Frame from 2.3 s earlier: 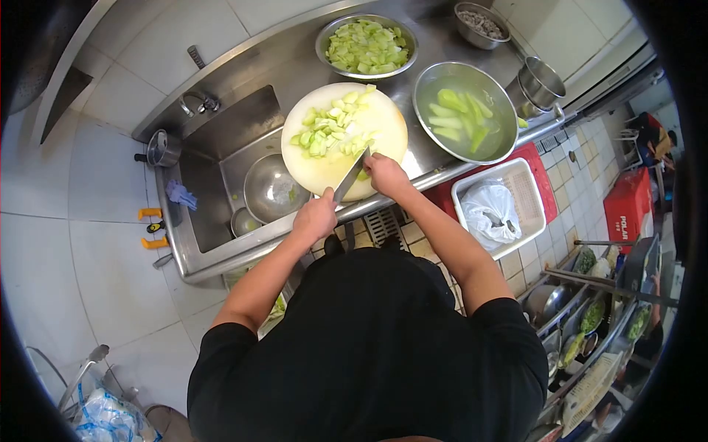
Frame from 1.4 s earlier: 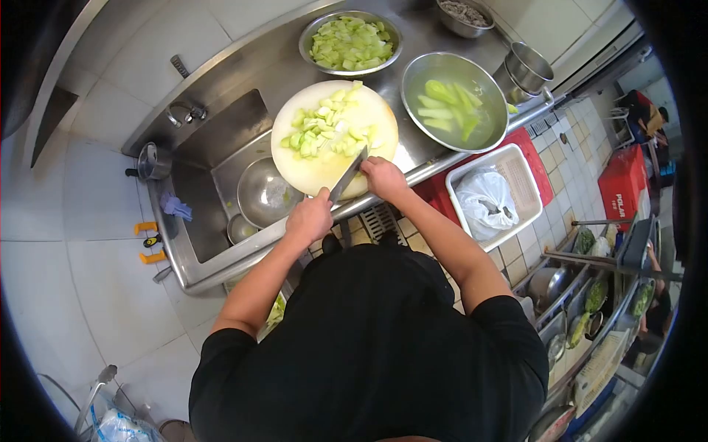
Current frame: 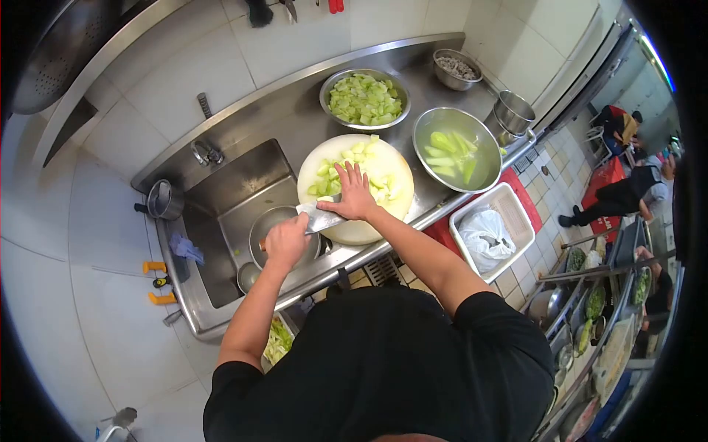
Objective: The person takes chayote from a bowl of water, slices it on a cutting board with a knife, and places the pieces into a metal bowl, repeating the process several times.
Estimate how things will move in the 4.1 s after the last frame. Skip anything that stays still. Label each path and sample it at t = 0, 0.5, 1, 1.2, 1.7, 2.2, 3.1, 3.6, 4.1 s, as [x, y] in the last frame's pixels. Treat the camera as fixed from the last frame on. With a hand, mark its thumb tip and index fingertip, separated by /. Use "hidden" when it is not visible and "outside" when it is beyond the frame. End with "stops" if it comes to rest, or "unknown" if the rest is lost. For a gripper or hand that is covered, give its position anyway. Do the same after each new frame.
cleaver with wooden handle: [314, 219] [326, 206] [388, 213] [364, 196] [369, 191] [345, 203] [351, 210] [353, 213] [353, 215]
long pale chayote wedge: hidden hidden [435, 166] [432, 161] [406, 143] [368, 201] [361, 204] stops
left hand: [308, 237]/[301, 227] [298, 232]/[288, 220] [368, 230]/[360, 230] [348, 212]/[341, 211] [357, 205]/[349, 204] [331, 226]/[325, 223] [337, 239]/[331, 233] stops
right hand: [320, 208]/[339, 165] [370, 159]/[384, 134] [441, 176]/[444, 171] [437, 172]/[438, 164] [411, 151]/[408, 144] [375, 214]/[372, 195] [372, 216]/[363, 208] stops

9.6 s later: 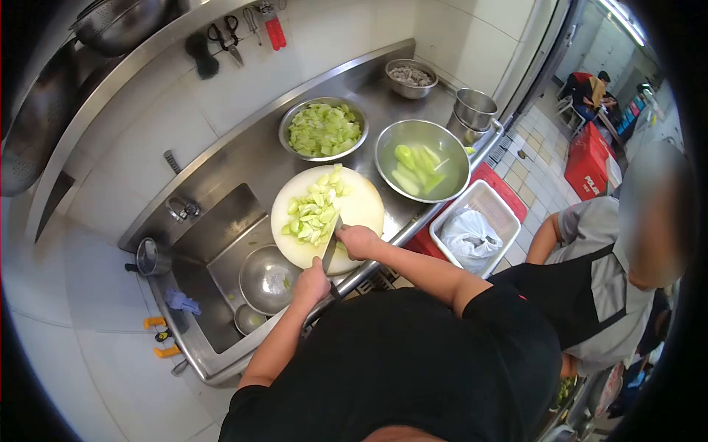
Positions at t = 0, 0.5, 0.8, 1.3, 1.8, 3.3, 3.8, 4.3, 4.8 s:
cleaver with wooden handle: [331, 246] [328, 249] [331, 241] [329, 243] [333, 242] [344, 248] [345, 247] stops
long pale chayote wedge: [342, 248] [341, 244] [341, 242] [341, 243] [343, 243] [352, 246] [354, 247] [357, 248] [360, 248]
left hand: [322, 279]/[316, 268] [320, 275]/[315, 271] [321, 266]/[315, 262] [320, 270]/[313, 266] [324, 271]/[317, 267] [332, 275]/[327, 272] [334, 274]/[329, 272] [336, 274]/[330, 271] [340, 276]/[333, 274]
right hand: [351, 248]/[344, 240] [349, 242]/[342, 240] [345, 239]/[342, 239] [349, 239]/[342, 239] [348, 240]/[345, 240] [358, 241]/[356, 241] [360, 245]/[357, 244] [364, 248]/[361, 247] [364, 249]/[363, 247]

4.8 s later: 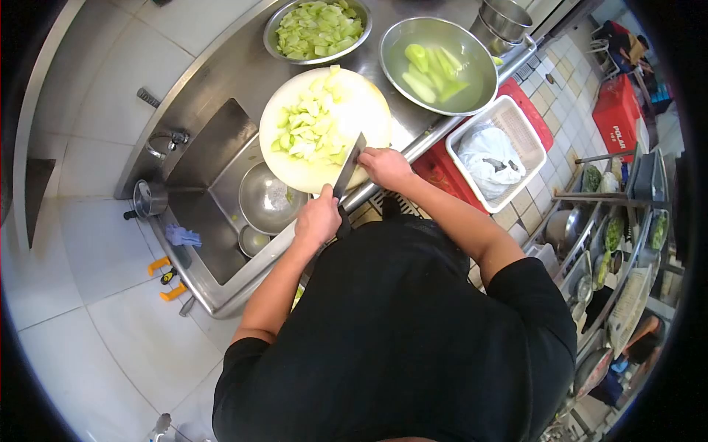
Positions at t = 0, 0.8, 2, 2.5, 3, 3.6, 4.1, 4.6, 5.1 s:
cleaver with wooden handle: [348, 168] [296, 167] [284, 175] [311, 172] [299, 54] [286, 54] [293, 109] [270, 181] [316, 182]
bunch of chayote slices: [308, 130] [297, 129] [309, 145] [317, 137] [301, 16] [310, 22] [313, 30] stops
bunch of chayote slices: [325, 93] [325, 93] [325, 93] [325, 93] [325, 93] [325, 93] [317, 111] [309, 144] [307, 152]
left hand: [336, 201]/[327, 198] [290, 190]/[278, 179] [280, 194]/[284, 196] [318, 186]/[320, 193] [302, 62]/[300, 64] [283, 80]/[282, 87] [284, 142]/[280, 132] [267, 203]/[273, 208] [316, 189]/[320, 192]
right hand: [366, 167]/[365, 164] [296, 150]/[301, 106] [295, 171]/[307, 124] [300, 151]/[307, 128] [291, 14]/[308, 5] [304, 26]/[312, 9] [317, 80]/[329, 62] [306, 144]/[303, 130] [302, 166]/[304, 136]

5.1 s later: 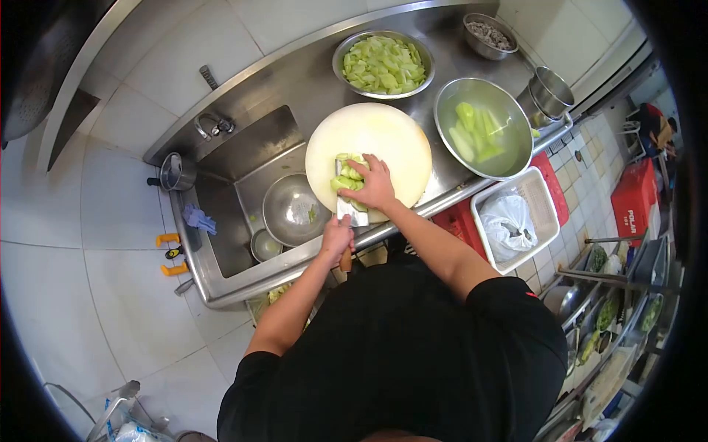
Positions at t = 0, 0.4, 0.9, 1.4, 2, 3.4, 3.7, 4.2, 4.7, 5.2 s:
cleaver with wooden handle: [350, 208] [361, 201] [360, 69] [368, 66] [298, 186] [265, 176] [362, 190] [323, 166] [334, 176] [346, 187]
thick green chayote wedge: [466, 116] [466, 116] [466, 116] [466, 116] [466, 116] [465, 115] [394, 114] [360, 178] stops
bunch of chayote slices: [350, 178] [364, 165] [375, 37] [381, 46] [378, 64] stops
left hand: [348, 214]/[350, 218] [367, 208]/[369, 212] [364, 79]/[362, 80] [369, 81]/[365, 81] [299, 209]/[298, 215] [269, 197]/[265, 198] [346, 207]/[345, 208] [312, 197]/[308, 191] [319, 209]/[317, 199] [326, 223]/[326, 214]
right hand: [343, 190]/[351, 162] [356, 169]/[368, 151] [374, 34]/[386, 30] [361, 43]/[377, 26] [346, 167]/[341, 165] [459, 129]/[470, 113] [392, 132]/[398, 108] [363, 186]/[362, 168] [368, 186]/[365, 177] [368, 183]/[361, 178]

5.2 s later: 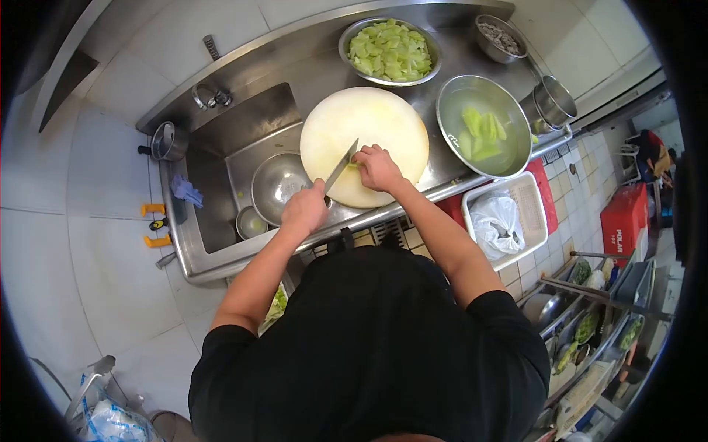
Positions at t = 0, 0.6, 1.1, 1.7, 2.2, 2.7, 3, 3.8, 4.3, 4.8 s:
cleaver with wooden handle: [341, 168] [345, 167] [346, 168] [349, 169] [351, 171] [355, 169] [359, 173] [366, 173] [367, 175] [370, 179]
thick green chayote wedge: [355, 164] [358, 167] [363, 168] [361, 170] [363, 171] [367, 172] [369, 173] [377, 176] stops
left hand: [317, 202]/[317, 193] [322, 202]/[321, 193] [324, 199]/[324, 190] [331, 197]/[326, 193] [333, 199]/[327, 195] [339, 198]/[332, 194] [343, 202]/[336, 197] [350, 200]/[343, 196] [351, 202]/[344, 199] [353, 205]/[345, 201]
right hand: [363, 167]/[356, 161] [363, 170]/[358, 165] [364, 172]/[362, 167] [367, 171]/[365, 167] [369, 170]/[366, 167] [376, 170]/[372, 167] [376, 171]/[374, 167] [385, 175]/[381, 171] stops

